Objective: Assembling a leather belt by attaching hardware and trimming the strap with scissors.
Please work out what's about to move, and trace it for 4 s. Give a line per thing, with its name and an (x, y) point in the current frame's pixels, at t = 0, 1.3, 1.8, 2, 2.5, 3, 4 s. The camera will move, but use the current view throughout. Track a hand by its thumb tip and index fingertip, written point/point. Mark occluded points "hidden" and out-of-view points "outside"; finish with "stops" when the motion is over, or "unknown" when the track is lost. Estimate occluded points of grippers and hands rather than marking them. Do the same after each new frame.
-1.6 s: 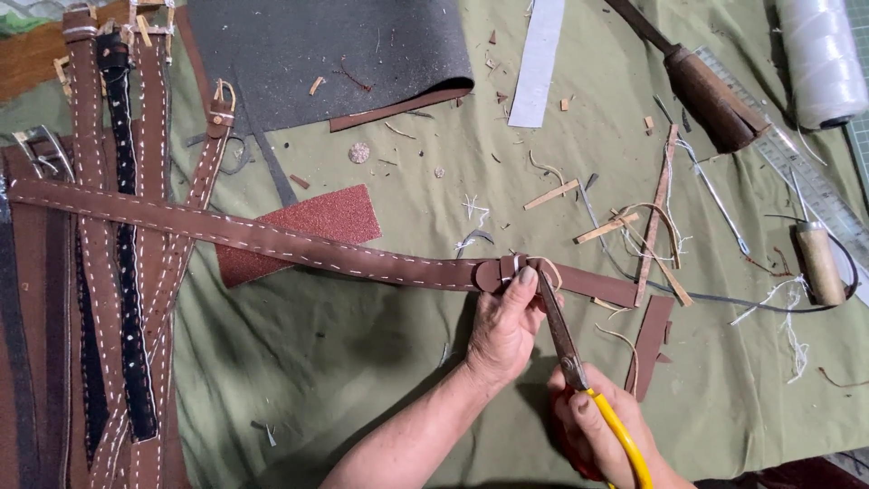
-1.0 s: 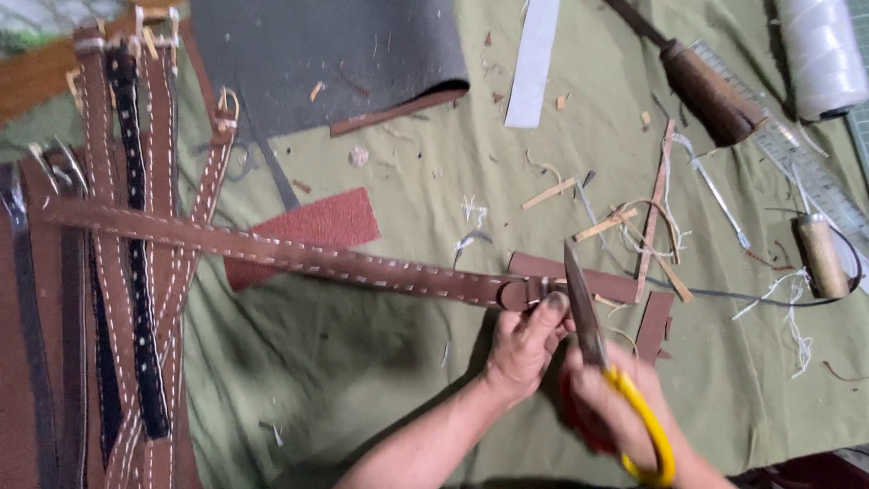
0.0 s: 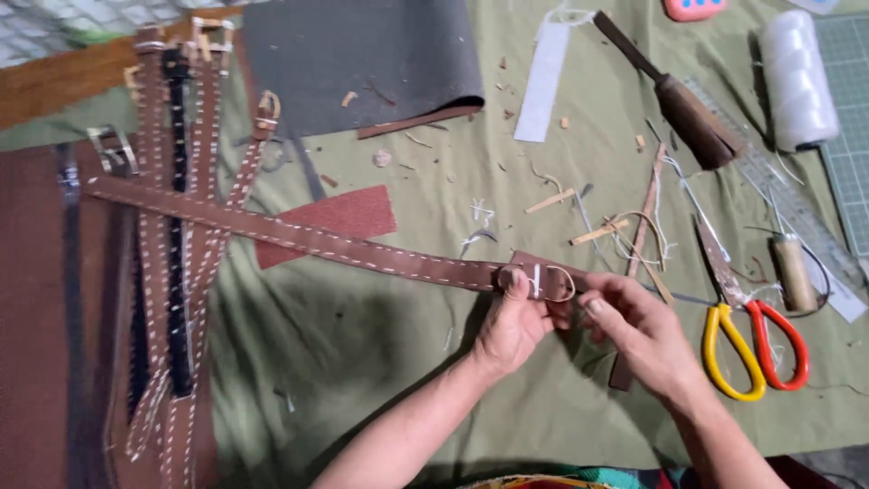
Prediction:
brown stitched leather belt with loop buckle: (329, 244) (325, 222) (324, 224) (324, 226) (327, 226) (337, 227) (339, 229)
left hand: (514, 275)/(563, 283) (526, 289)/(546, 301) (511, 308)/(501, 313) (518, 303)/(508, 290) (523, 295)/(524, 289) (530, 297)/(530, 291) (524, 296)/(533, 297)
right hand: (595, 303)/(583, 283) (568, 290)/(551, 282) (567, 290)/(556, 280) (567, 292)/(556, 278) (566, 301)/(558, 284) stops

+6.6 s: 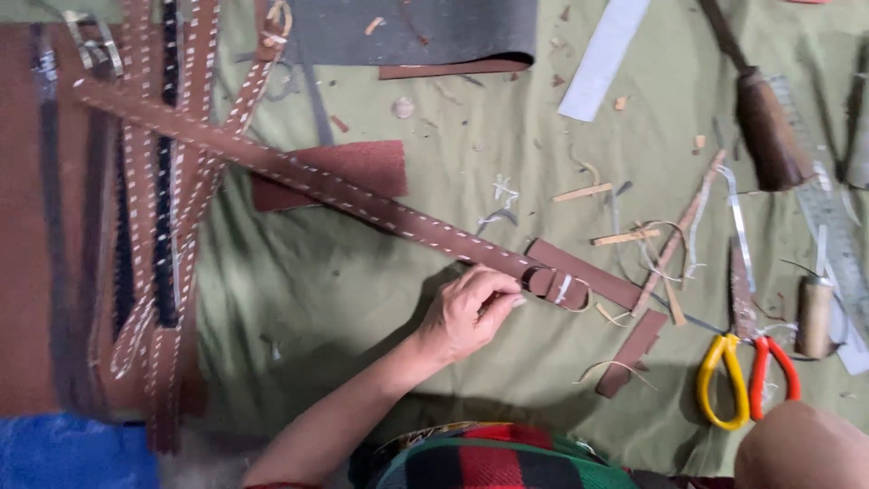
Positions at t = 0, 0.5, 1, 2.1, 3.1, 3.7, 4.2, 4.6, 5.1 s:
brown stitched leather belt with loop buckle: (333, 187) (339, 194) (337, 207) (309, 307) (476, 301) (526, 269) (531, 271) (502, 287) (500, 290)
left hand: (511, 292)/(513, 285) (229, 177)/(236, 135) (213, 195)/(210, 154) (502, 273)/(495, 235) (554, 227)/(553, 212) (554, 233)/(546, 216) (551, 229)/(541, 225) (550, 215)/(543, 222) (544, 225)/(538, 218)
right hand: (826, 260)/(838, 231) (732, 250)/(741, 222) unknown

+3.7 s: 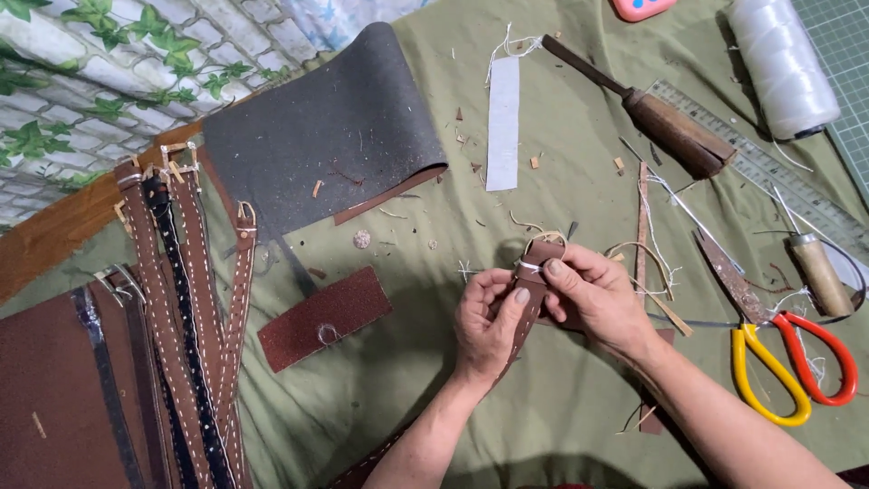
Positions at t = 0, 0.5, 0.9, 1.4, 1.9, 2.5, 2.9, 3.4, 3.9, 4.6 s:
brown stitched leather belt with loop buckle: (516, 333) (520, 334) (501, 358) (502, 361) (508, 355) (513, 351) (532, 287) (528, 292) (437, 411) (328, 452)
left hand: (525, 292)/(515, 277) (521, 290)/(512, 288) (512, 280)/(511, 287) (516, 286)/(510, 281) (545, 302)/(535, 285) (545, 285)/(537, 282) (546, 301)/(533, 287) (547, 312)/(530, 284) (432, 454)/(422, 409) outside
right hand: (552, 264)/(536, 257) (548, 268)/(535, 261) (541, 281)/(536, 281) (537, 284)/(531, 279) (545, 278)/(542, 280) (548, 276)/(535, 267) (543, 274)/(545, 277) (545, 274)/(543, 275) (548, 270)/(554, 277) (523, 317)/(521, 317)

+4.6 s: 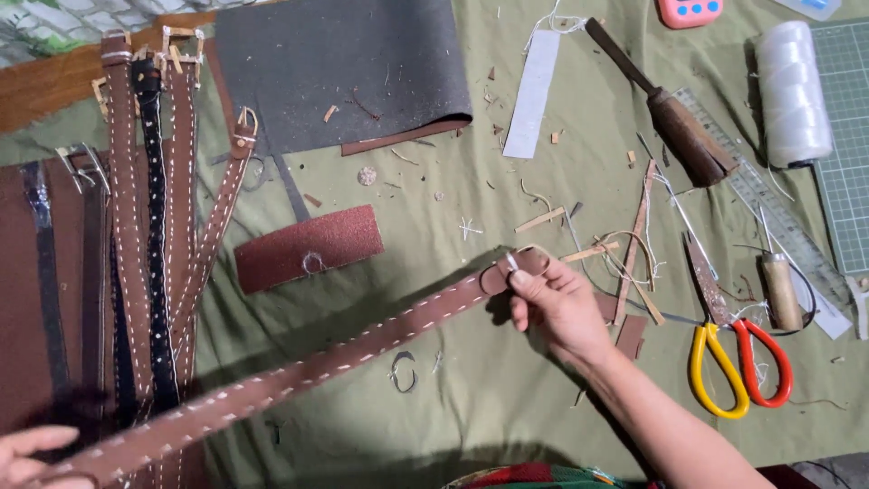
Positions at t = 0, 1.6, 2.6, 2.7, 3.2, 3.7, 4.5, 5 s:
brown stitched leather belt with loop buckle: (285, 380) (292, 356) (301, 356) (305, 355) (295, 356) (284, 358) (285, 364) (285, 354)
wider flat bamboo strip: (589, 251) (589, 251) (589, 251) (589, 251) (589, 251) (589, 251) (608, 235) (599, 217)
long thin reddish-brown strip: (634, 240) (634, 240) (634, 240) (634, 240) (632, 229) (676, 229) stops
left hand: (57, 464)/(66, 433) (500, 291)/(501, 263) (501, 282)/(498, 247) (500, 280)/(497, 245) (500, 279)/(495, 247) (499, 276)/(495, 246) (488, 267)/(495, 236) (493, 276)/(496, 243)
right hand: (513, 276)/(511, 276) outside/(472, 460) (676, 302)/(670, 288) (708, 290)/(702, 279) (608, 304)/(619, 279) (628, 287)/(638, 277) (613, 255)/(608, 241) (530, 231)/(526, 220)

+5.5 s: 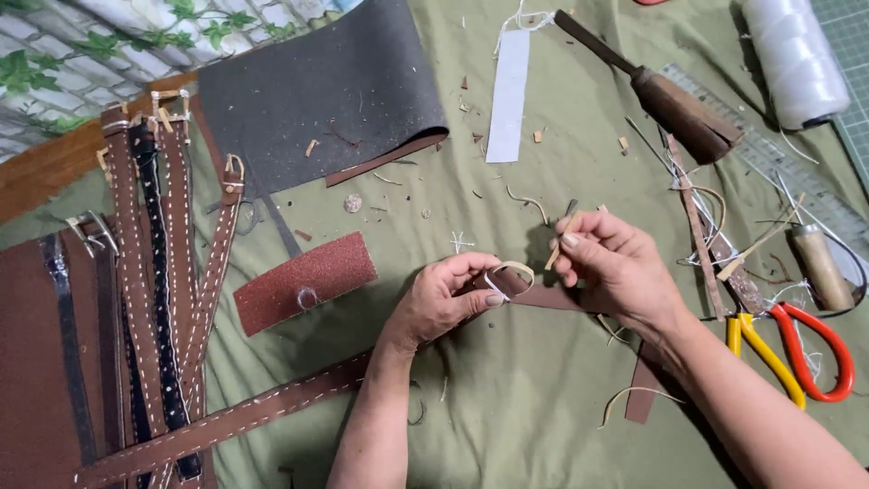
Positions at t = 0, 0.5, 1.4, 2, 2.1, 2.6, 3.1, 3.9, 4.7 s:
short flat bamboo strip: (555, 250) (550, 251) (571, 240) (554, 256) (554, 253) (548, 253) (542, 258) (542, 261) (539, 273)
right hand: (562, 238)/(558, 231) (568, 243)/(570, 239) (568, 243)/(576, 211) (556, 273)/(556, 230) (566, 259)/(565, 236) (559, 244)/(562, 236) (553, 261)/(559, 253) (552, 268)/(558, 257) (552, 270)/(556, 262)

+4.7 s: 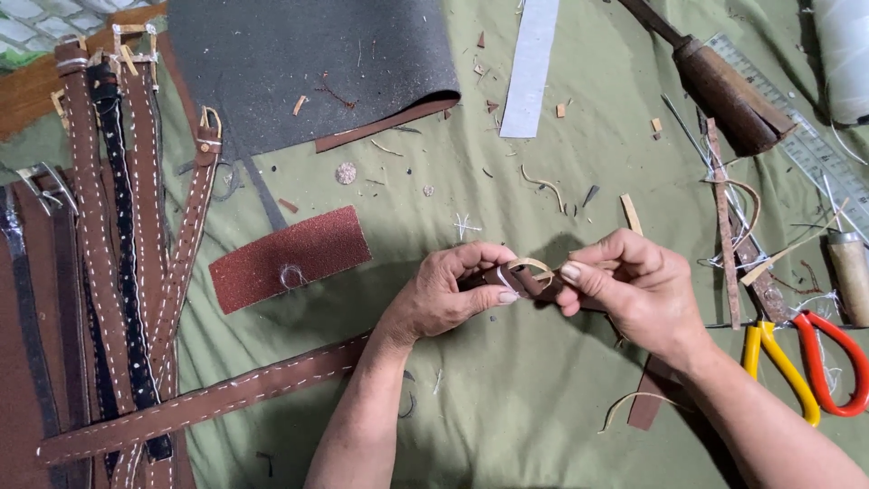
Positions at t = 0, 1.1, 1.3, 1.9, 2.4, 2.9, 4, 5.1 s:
left hand: (513, 299)/(514, 267) (519, 293)/(517, 275) (520, 293)/(517, 279) (521, 293)/(517, 280) (518, 290)/(516, 275) (520, 296)/(517, 276) (523, 295)/(521, 278) (523, 316)/(514, 261)
right hand: (569, 269)/(573, 260) (567, 277)/(572, 268) (569, 281)/(574, 275) (563, 288)/(568, 275) (574, 268)/(559, 258) (575, 279)/(579, 261) (571, 272)/(569, 270) (570, 258)/(568, 265)

